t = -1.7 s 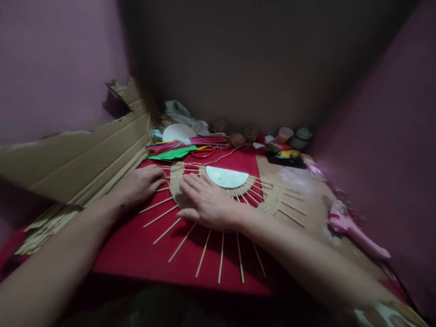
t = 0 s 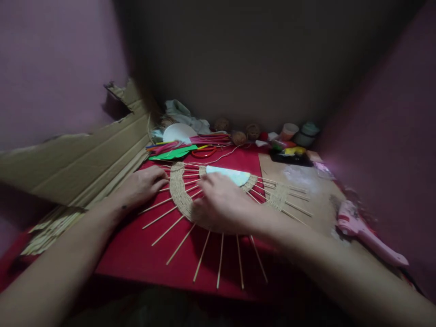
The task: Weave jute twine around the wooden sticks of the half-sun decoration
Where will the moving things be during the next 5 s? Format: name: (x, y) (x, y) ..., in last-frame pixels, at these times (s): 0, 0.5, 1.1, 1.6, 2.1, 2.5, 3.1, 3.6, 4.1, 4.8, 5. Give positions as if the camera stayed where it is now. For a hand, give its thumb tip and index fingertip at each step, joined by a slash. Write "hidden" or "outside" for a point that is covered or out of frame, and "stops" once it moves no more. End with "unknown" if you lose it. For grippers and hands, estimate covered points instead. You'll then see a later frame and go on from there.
half-sun decoration with wooden sticks: (227, 197) (226, 197) (228, 197) (228, 196) (229, 198) (229, 203) (234, 218) (238, 203) (237, 194) (237, 198) (238, 198)
jute twine strand: (182, 164) (182, 165) (181, 165) (183, 165) (182, 166) (182, 169) (185, 174) (185, 170) (193, 175) (199, 177) (199, 175)
left hand: (169, 181)/(166, 184) (169, 182)/(165, 184) (169, 182)/(165, 185) (169, 180)/(166, 184) (168, 181)/(167, 184) (169, 182)/(168, 185) (172, 185)/(171, 189) (171, 185)/(170, 189) (180, 195)/(177, 198) (181, 199)/(177, 202) (181, 200)/(179, 201)
right hand: (196, 204)/(201, 193) (199, 162)/(215, 145) (199, 169)/(207, 153) (204, 187)/(209, 164) (204, 169)/(215, 168) (201, 170)/(213, 170) (203, 175)/(211, 179) (207, 167)/(213, 173) (208, 170)/(215, 173) (210, 160)/(217, 170) (213, 157)/(222, 167)

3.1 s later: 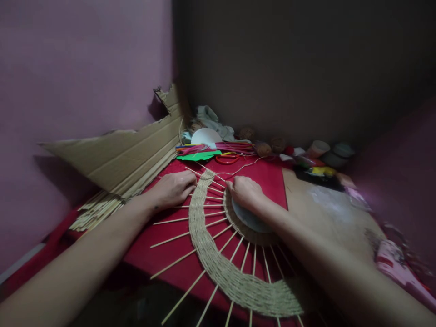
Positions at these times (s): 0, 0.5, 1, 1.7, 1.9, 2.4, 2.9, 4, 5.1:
half-sun decoration with wooden sticks: (253, 232) (259, 217) (259, 206) (261, 212) (262, 212) (268, 218) stops
jute twine strand: (209, 177) (210, 173) (218, 180) (224, 183) (224, 181) (214, 189) (199, 191) (206, 187) (193, 189)
left hand: (196, 186)/(194, 189) (196, 187)/(194, 190) (205, 198)/(200, 200) (204, 202)/(200, 205) (204, 203)/(202, 203) (202, 202)/(200, 203) (186, 217)/(184, 220) (203, 187)/(198, 190) (184, 187)/(182, 188)
right hand: (227, 181)/(232, 186) (231, 174)/(234, 180) (232, 177)/(237, 181) (236, 168)/(242, 179) (240, 165)/(247, 176) (223, 193)/(229, 199) (217, 216)/(214, 216) (214, 220)/(212, 216) (207, 189)/(206, 189)

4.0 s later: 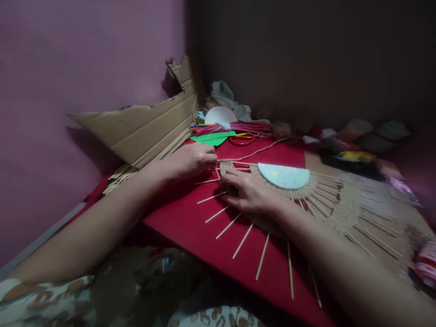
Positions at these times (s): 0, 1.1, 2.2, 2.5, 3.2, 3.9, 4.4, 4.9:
jute twine strand: (218, 165) (205, 167) (207, 168) (208, 168) (207, 164) (204, 159) (210, 162) (223, 160)
left hand: (215, 166)/(210, 168) (196, 164)/(195, 165) (202, 160)/(201, 163) (205, 162)/(203, 165) (205, 165)/(202, 167) (188, 161)/(188, 163) (207, 157)/(206, 156) (219, 157)/(220, 150)
right hand: (224, 197)/(222, 193) (218, 167)/(218, 168) (215, 173)/(217, 176) (213, 187)/(214, 189) (213, 173)/(208, 173) (221, 161)/(219, 164) (221, 162)/(217, 166) (218, 167)/(220, 172)

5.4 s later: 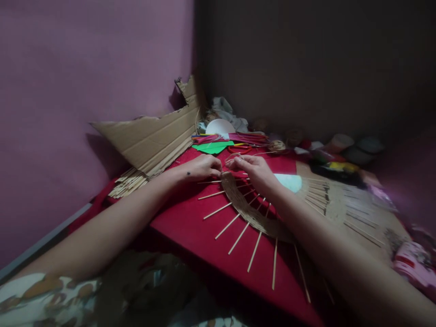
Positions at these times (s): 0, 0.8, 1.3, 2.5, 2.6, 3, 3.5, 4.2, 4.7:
jute twine strand: (230, 163) (238, 186) (230, 191) (211, 189) (211, 189) (209, 186) (231, 190) (234, 189) (232, 203)
left hand: (223, 177)/(218, 177) (220, 176)/(219, 174) (221, 194)/(226, 191) (197, 199)/(200, 203) (197, 199)/(200, 203) (196, 201)/(200, 204) (224, 198)/(221, 201) (219, 185)/(219, 185) (216, 177)/(215, 171)
right hand: (233, 158)/(229, 166) (243, 175)/(240, 183) (237, 178)/(234, 184) (219, 190)/(214, 193) (219, 190)/(214, 192) (219, 188)/(217, 190) (226, 203)/(215, 190) (247, 189)/(242, 178) (237, 204)/(235, 206)

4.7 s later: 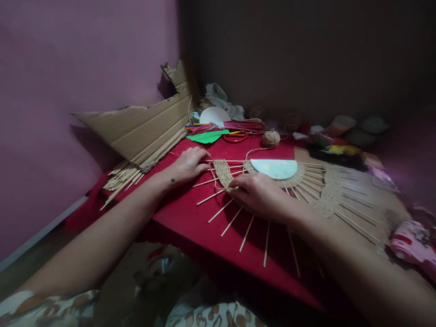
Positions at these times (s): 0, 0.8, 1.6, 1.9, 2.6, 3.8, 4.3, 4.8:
half-sun decoration with wooden sticks: (272, 189) (272, 189) (277, 192) (276, 192) (275, 194) (271, 199) stops
jute twine strand: (226, 191) (248, 201) (250, 200) (245, 199) (235, 207) (219, 211) stops
left hand: (210, 166)/(209, 161) (214, 170)/(214, 164) (220, 183)/(224, 177) (225, 188)/(227, 188) (226, 206)/(227, 208) (212, 229)/(220, 224) (209, 228)/(219, 225) (209, 228)/(211, 229)
right hand: (231, 191)/(229, 194) (253, 206)/(251, 213) (252, 204)/(254, 212) (249, 208)/(245, 213) (243, 214)/(239, 217) unknown

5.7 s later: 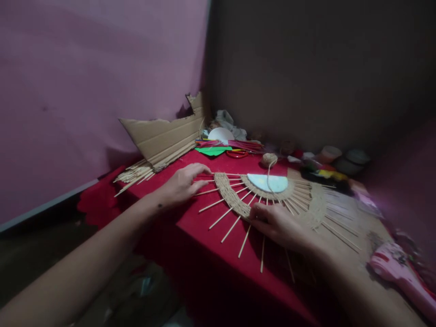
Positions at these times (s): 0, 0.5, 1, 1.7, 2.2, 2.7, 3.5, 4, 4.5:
jute twine strand: (251, 213) (245, 210) (250, 210) (250, 212) (248, 213) (242, 220) (233, 234) (231, 233) (231, 231)
left hand: (207, 183)/(211, 178) (215, 174)/(218, 173) (223, 174)/(227, 171) (230, 190)/(234, 190) (236, 206)/(239, 208) (235, 215)/(239, 219) (226, 224)/(235, 223) (228, 229)/(234, 230) (228, 226)/(230, 230)
right hand: (253, 221)/(253, 224) (250, 215)/(247, 220) (252, 215)/(251, 219) (253, 219)/(252, 221) (254, 220)/(252, 223) (251, 229)/(246, 231) (241, 235)/(234, 234) (241, 239)/(234, 241) (239, 239)/(233, 237)

